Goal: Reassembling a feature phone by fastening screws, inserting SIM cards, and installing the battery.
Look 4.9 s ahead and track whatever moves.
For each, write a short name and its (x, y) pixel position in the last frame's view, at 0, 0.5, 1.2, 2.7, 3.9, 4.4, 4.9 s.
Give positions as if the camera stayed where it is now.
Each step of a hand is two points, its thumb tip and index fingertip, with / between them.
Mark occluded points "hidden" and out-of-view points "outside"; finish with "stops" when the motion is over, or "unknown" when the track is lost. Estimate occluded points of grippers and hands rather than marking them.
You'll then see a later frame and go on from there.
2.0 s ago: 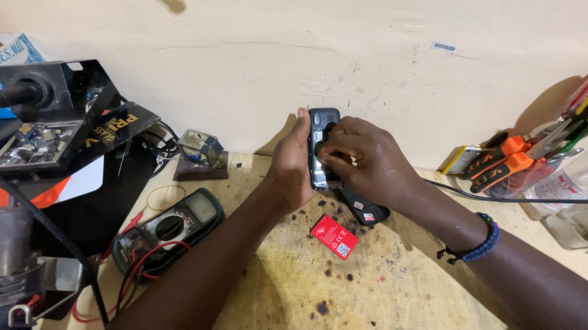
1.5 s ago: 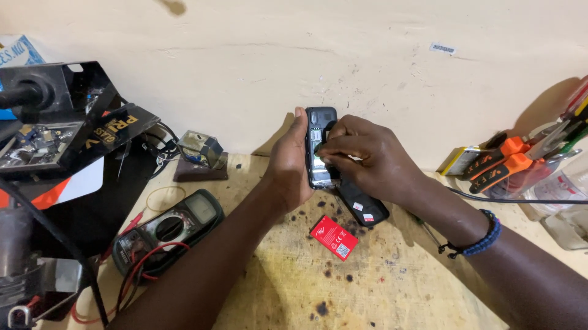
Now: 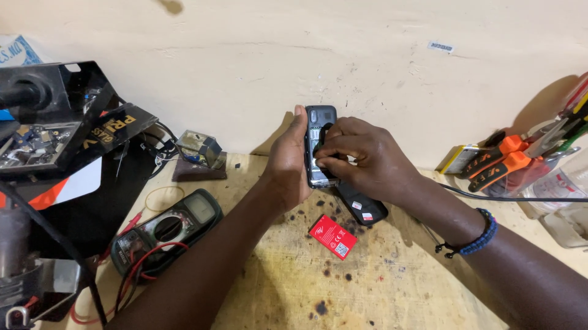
green and white SIM card: hidden hidden hidden (328, 157) (317, 163) stops
left hand: (300, 111)/(326, 113) (301, 111)/(326, 112) (303, 110)/(326, 113) (298, 113)/(328, 114) (312, 106)/(320, 111) (310, 105)/(327, 109) (296, 104)/(342, 122)
right hand: (322, 160)/(316, 152) (322, 159)/(314, 154) (322, 158)/(314, 153) (325, 150)/(318, 150) (320, 161)/(318, 153) (319, 162)/(317, 154) (359, 199)/(353, 190)

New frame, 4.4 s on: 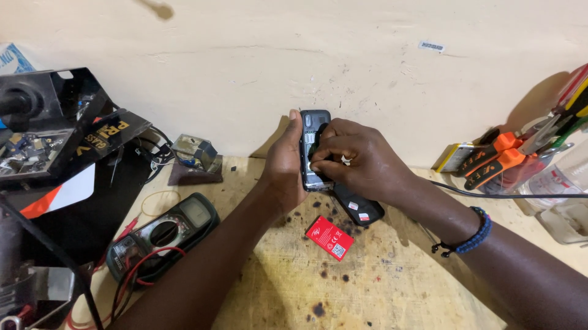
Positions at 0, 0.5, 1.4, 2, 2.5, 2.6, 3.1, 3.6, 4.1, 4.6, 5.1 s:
small white SIM card: (353, 205) (354, 205) (351, 172) (348, 144) (342, 145) (340, 145) (332, 146) (329, 138) stops
left hand: (303, 107)/(321, 110) (290, 106)/(337, 124) (308, 110)/(343, 132) (345, 149)/(341, 137) (300, 115)/(331, 114) (299, 117)/(331, 117) (304, 113)/(335, 120) (295, 113)/(331, 117) (303, 117)/(334, 123) (301, 119)/(332, 122) (297, 122)/(328, 124)
right hand: (315, 163)/(312, 156) (356, 199)/(350, 191) (360, 159)/(359, 155) (353, 152)/(349, 145) (337, 157)/(332, 155) (335, 158)/(330, 153) (335, 154)/(330, 150) (330, 139)/(329, 137) (327, 136)/(325, 135) (332, 140)/(329, 138) (330, 135)/(326, 135)

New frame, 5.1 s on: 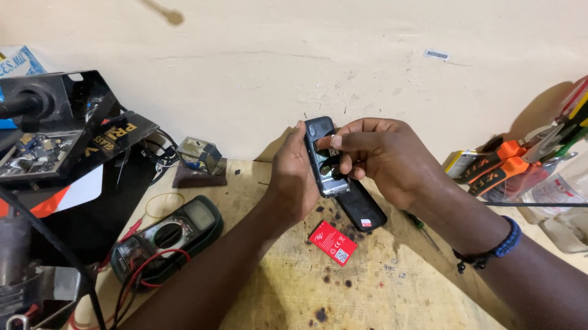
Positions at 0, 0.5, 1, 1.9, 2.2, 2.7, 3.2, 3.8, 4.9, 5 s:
black feature phone: (326, 157) (332, 164) (337, 172) (335, 171) (335, 170) (332, 169) (332, 170) (333, 172) (319, 162) (318, 162)
green and white SIM card: hidden (330, 178) (331, 187) (330, 185) (329, 183) (327, 182) (327, 183) (328, 185) (312, 175) (311, 175)
small white SIM card: (334, 140) (346, 137) (339, 164) (326, 160) (326, 158) (325, 155) (324, 156) hidden (312, 149) (312, 150)
left hand: (301, 127)/(331, 128) (314, 124)/(341, 131) (320, 131)/(344, 142) (315, 132)/(335, 142) (315, 130)/(336, 139) (319, 127)/(339, 137) (321, 129)/(342, 138) (309, 122)/(348, 140) (304, 121)/(331, 139) (304, 119)/(332, 139)
right hand: (334, 140)/(330, 140) (343, 140)/(347, 137) (348, 162)/(339, 162) (333, 160)/(334, 157) (333, 157)/(334, 154) (351, 157)/(333, 157) (350, 163)/(332, 161) (352, 155)/(325, 150) (361, 198)/(351, 192) (366, 209)/(363, 206)

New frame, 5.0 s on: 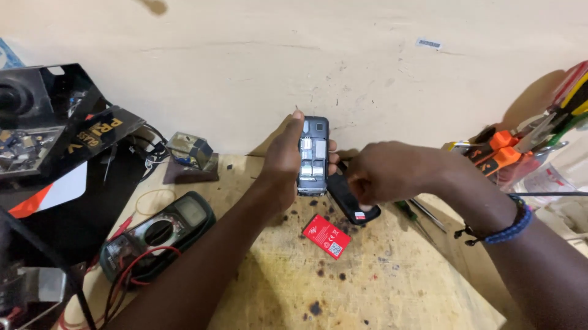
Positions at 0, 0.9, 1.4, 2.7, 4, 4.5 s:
red and white SIM card: (359, 215) (354, 204) (354, 203) (345, 153) hidden hidden
left hand: (299, 113)/(328, 132) (297, 112)/(330, 129) (294, 110)/(328, 125) (344, 157)/(331, 138) (322, 107)/(319, 112) (321, 113)/(325, 115)
right hand: (362, 203)/(359, 200) (355, 199)/(355, 193) (352, 194)/(351, 192) (350, 154)/(340, 148) (329, 152)/(323, 149) (330, 157)/(324, 156)

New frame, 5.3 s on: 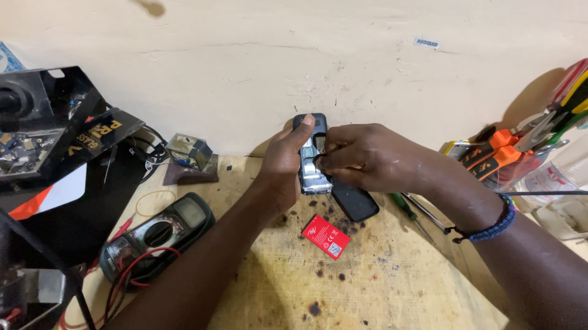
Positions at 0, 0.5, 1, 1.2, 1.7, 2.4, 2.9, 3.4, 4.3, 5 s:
right hand: (326, 171)/(320, 169) (326, 161)/(317, 160) (325, 160)/(315, 162) (323, 163)/(317, 161) (321, 167)/(320, 164) (325, 158)/(316, 158) (325, 159)/(320, 161) (321, 167)/(325, 166) (323, 168)/(325, 168) (324, 160)/(323, 163)

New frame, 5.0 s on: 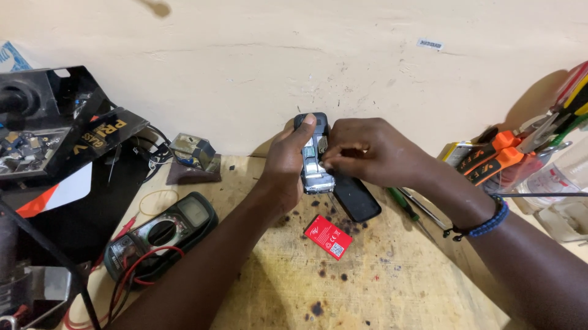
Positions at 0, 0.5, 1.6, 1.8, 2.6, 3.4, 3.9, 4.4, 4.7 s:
red phone battery: (328, 237) (328, 237) (330, 222) (350, 170) (360, 136) (318, 148) (320, 159) (317, 163) (316, 164)
red and white SIM card: (322, 167) (323, 166) (311, 163) (311, 164) (312, 162) hidden hidden hidden hidden
left hand: (316, 113)/(325, 116) (317, 116)/(327, 121) (306, 114)/(318, 125) (310, 116)/(318, 125) (316, 117)/(319, 121) (305, 111)/(326, 121) (311, 128)/(317, 127) (309, 125)/(316, 121) (311, 132)/(313, 124)
right hand: (327, 160)/(325, 163) (328, 157)/(324, 157) (335, 235)/(310, 224) (357, 181)/(340, 174) (343, 152)/(353, 135) (326, 157)/(323, 155) (315, 182)/(311, 156) (308, 186)/(309, 157) (308, 184)/(307, 154)

